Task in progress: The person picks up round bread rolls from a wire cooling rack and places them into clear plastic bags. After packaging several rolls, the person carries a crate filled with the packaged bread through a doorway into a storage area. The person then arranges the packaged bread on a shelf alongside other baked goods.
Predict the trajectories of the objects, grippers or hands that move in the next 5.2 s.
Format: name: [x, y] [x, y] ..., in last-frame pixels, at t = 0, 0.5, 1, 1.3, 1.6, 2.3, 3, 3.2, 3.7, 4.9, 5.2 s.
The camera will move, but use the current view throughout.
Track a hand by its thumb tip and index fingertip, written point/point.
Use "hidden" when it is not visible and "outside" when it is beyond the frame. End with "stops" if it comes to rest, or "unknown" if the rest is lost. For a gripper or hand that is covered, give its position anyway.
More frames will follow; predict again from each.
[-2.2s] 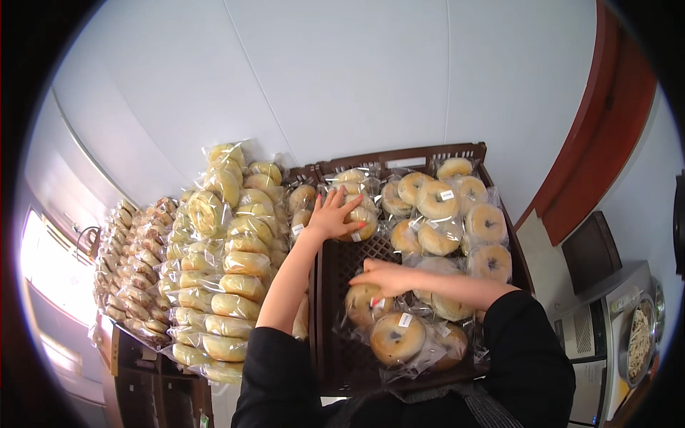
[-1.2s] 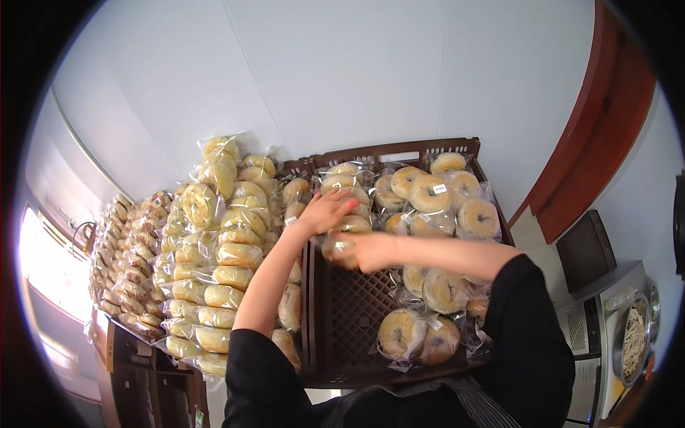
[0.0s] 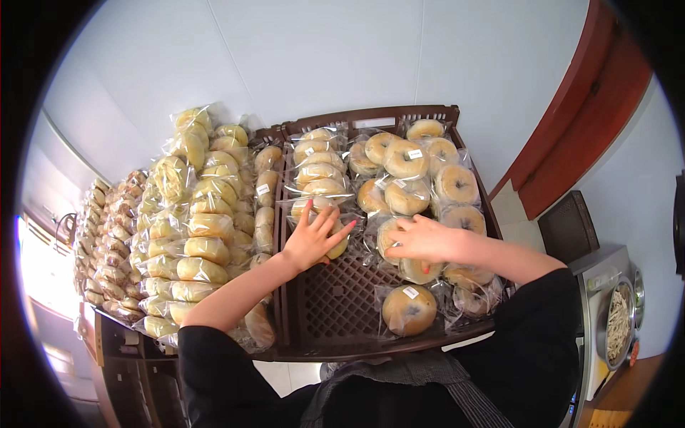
bagged bagel: [327, 240] [318, 233] hidden hidden hidden hidden [310, 214] stops
bagged bagel: [420, 260] [320, 289] [324, 243] [321, 251] hidden hidden [311, 229] stops
bagged golden bagel: [409, 309] [409, 309] [409, 309] [401, 317] [308, 265] [320, 263] [319, 249] [319, 245] [318, 237] stops
bagged pale bagel: [397, 240] [397, 240] [397, 240] [397, 240] [397, 240] [376, 321] [327, 278] [322, 278] [317, 257] stops
bagged pale bagel: [462, 224] [462, 224] [462, 224] [462, 224] [462, 224] [462, 224] [432, 243] [413, 275] [348, 320] [319, 276] [319, 276]
bagged golden bagel: hidden hidden hidden hidden hidden hidden [448, 283] [448, 283] [448, 283] [328, 315] [317, 300]
bagged bagel: [471, 273] [471, 273] [471, 273] [471, 273] [471, 273] [471, 273] [471, 273] [471, 273] [471, 273] [471, 273] [474, 292]
left hand: [326, 250]/[348, 223] [320, 246]/[348, 225] [324, 260]/[340, 216] [316, 255]/[345, 222] [328, 259]/[333, 219] [312, 267]/[338, 237] [322, 281]/[346, 269] [318, 284]/[340, 271] [342, 344]/[374, 316] [326, 343]/[354, 314] [334, 334]/[349, 332]
right hand: [416, 269]/[384, 253] [347, 298]/[333, 269] [340, 279]/[323, 252] [416, 330]/[390, 300] [321, 283]/[297, 272] [396, 322]/[360, 307] [445, 273]/[430, 246] [427, 268]/[414, 260] [374, 301]/[370, 292] [387, 288]/[383, 276] [480, 308]/[469, 268]

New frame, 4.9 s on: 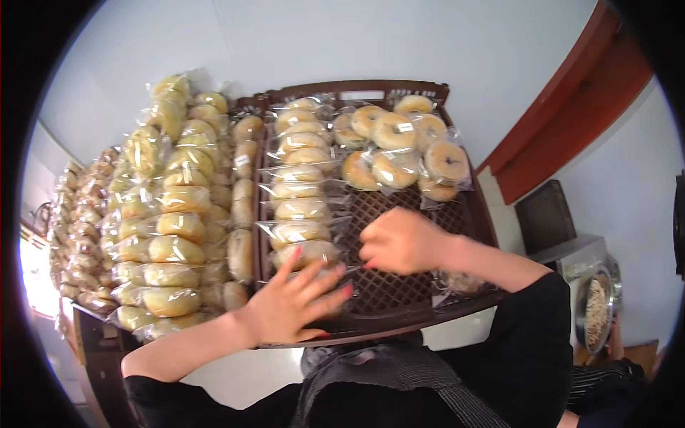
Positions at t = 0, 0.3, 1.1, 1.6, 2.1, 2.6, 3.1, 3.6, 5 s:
bagged golden bagel: [319, 294] [304, 278] [293, 274] [304, 293] hidden hidden hidden hidden hidden
bagged bagel: [462, 280] [461, 270] [406, 269] [306, 324] stops
bagged bagel with label: [395, 132] [395, 132] [395, 132] [395, 132] [395, 132] [413, 105] [386, 167] [286, 107] [274, 109]
bagged bagel with label: [395, 168] [395, 168] [395, 168] [395, 168] [391, 167] [388, 166] [370, 135] hidden [278, 83]
bagged bagel: [429, 131] [429, 131] [429, 131] [429, 131] [429, 131] [429, 131] [429, 131] [429, 131] [403, 134]
left hand: [312, 325]/[343, 293] [320, 316]/[336, 312] [318, 301]/[338, 293] [306, 300]/[347, 279] [325, 295]/[341, 277] [390, 165]/[341, 155] [363, 152]/[362, 121] [271, 122]/[267, 73] [366, 117]/[369, 102]
right hand: [377, 265]/[371, 251] [467, 287]/[455, 245] [418, 280]/[385, 240] [346, 323]/[314, 320] [371, 203]/[371, 189] [413, 105]/[426, 96] [397, 176]/[372, 147] [273, 115]/[268, 90] [412, 149]/[398, 117]

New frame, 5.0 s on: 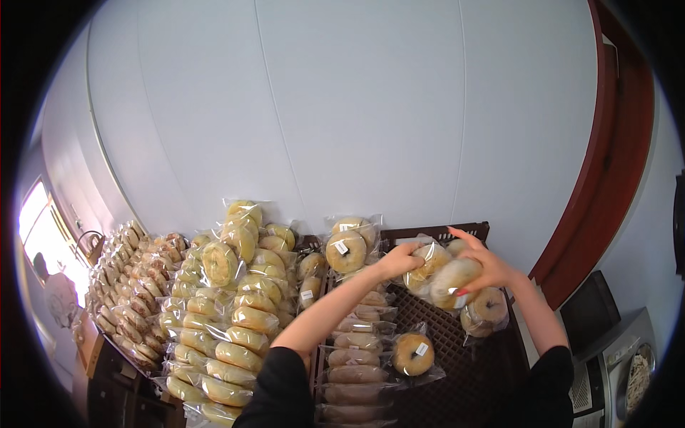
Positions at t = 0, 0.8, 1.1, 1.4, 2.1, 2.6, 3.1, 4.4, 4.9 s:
bagged golden bagel: [413, 354] [413, 354] [413, 354] [413, 354] [413, 354] [430, 349] [364, 286] [352, 289] [352, 289]
bagged bagel: [426, 265] [348, 252] [354, 251] [359, 250] [371, 248] hidden hidden hidden hidden
bagged bagel: [454, 280] [350, 267] [359, 272] [352, 272] [374, 266] [377, 277] [402, 267] [402, 267] hidden
bagged bagel: [461, 249] [461, 249] [461, 249] [461, 249] [461, 249] [461, 249] [461, 249] [450, 275] [446, 273]
bagged bagel: [488, 306] [488, 306] [488, 306] [488, 306] [488, 306] [488, 306] [488, 306] [489, 335] hidden
left hand: [424, 266]/[427, 250] [348, 286]/[345, 235] [360, 284]/[361, 234] [356, 282]/[358, 237] [353, 283]/[357, 238] [368, 273]/[378, 241] [357, 273]/[358, 231] [423, 309]/[424, 288] [473, 319]/[463, 298]
right hand: [459, 298]/[450, 270] [351, 279]/[343, 253] [421, 256]/[418, 249] [405, 249]/[399, 243] [401, 297]/[403, 283] [436, 353]/[420, 330] [356, 283]/[341, 274] [456, 279]/[460, 267] [478, 249]/[472, 240]

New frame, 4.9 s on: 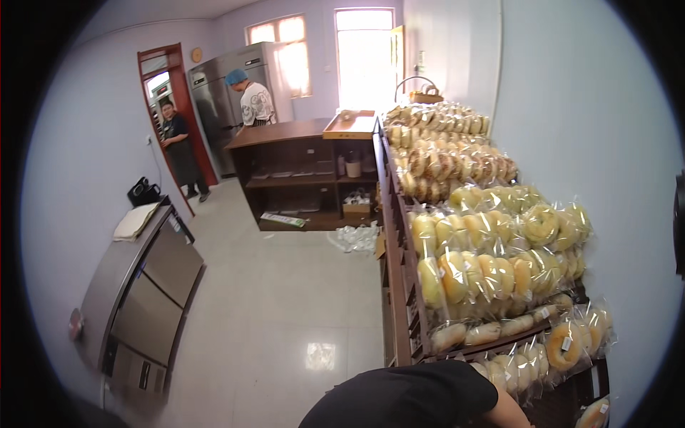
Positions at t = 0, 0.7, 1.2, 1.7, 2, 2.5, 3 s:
bagged bagel: [571, 410] [588, 397] [582, 378] [569, 379] [557, 360] [538, 356] hidden
left hand: outside [602, 377]/[604, 347] [578, 385]/[588, 331] [576, 349]/[583, 317] [578, 256]/[577, 235] [528, 349]/[570, 347] [532, 385]/[568, 383]
right hand: outside/[592, 422] [600, 401]/[604, 387] [591, 385]/[599, 369] [580, 379]/[609, 342] [551, 374]/[577, 331] [550, 391]/[580, 361] outside

